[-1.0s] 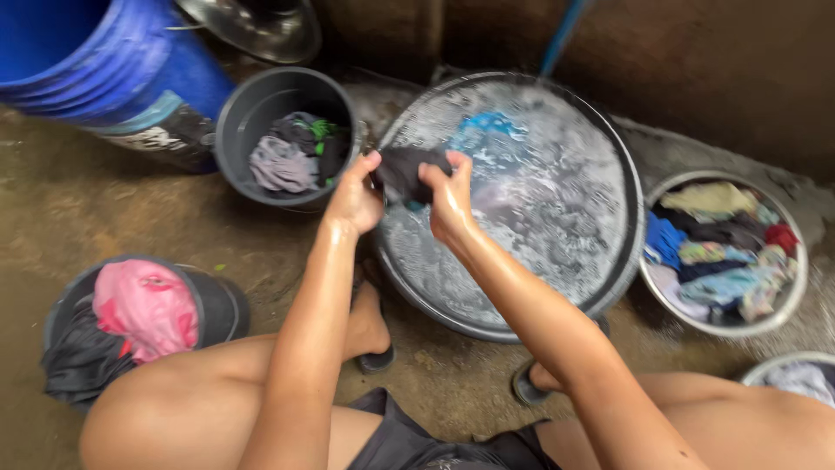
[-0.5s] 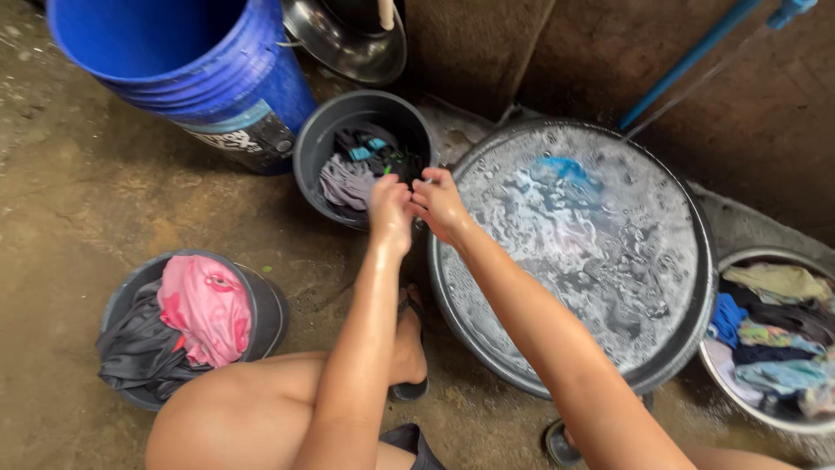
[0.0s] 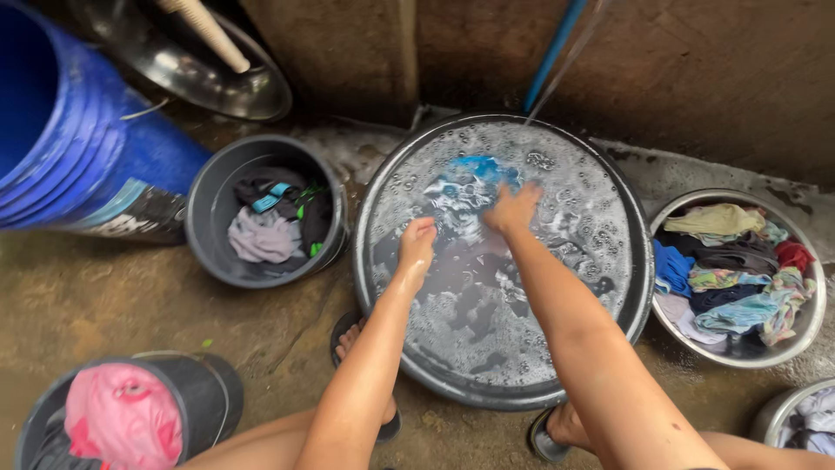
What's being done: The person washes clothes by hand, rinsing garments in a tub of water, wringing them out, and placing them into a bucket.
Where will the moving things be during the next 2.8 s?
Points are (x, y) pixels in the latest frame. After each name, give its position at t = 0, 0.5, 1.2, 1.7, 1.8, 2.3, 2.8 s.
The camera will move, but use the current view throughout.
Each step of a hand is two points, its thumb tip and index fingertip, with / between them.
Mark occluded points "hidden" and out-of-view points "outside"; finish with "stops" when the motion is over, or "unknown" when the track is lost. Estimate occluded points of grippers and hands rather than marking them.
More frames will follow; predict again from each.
bright blue cloth: (480, 174) (454, 255) (472, 269) (472, 276) (471, 263) (483, 277) (539, 325)
left hand: (433, 230)/(433, 221) (418, 239)/(418, 235) (438, 259)/(456, 269) (439, 253)/(435, 254) (456, 271)/(432, 234) (473, 288)/(455, 252) (525, 287)/(514, 298)
right hand: (493, 205)/(516, 170) (465, 236)/(470, 225) (446, 272)/(452, 275) (498, 228)/(495, 237) (487, 242)/(506, 232) (479, 258)/(482, 259) (523, 238)/(501, 245)

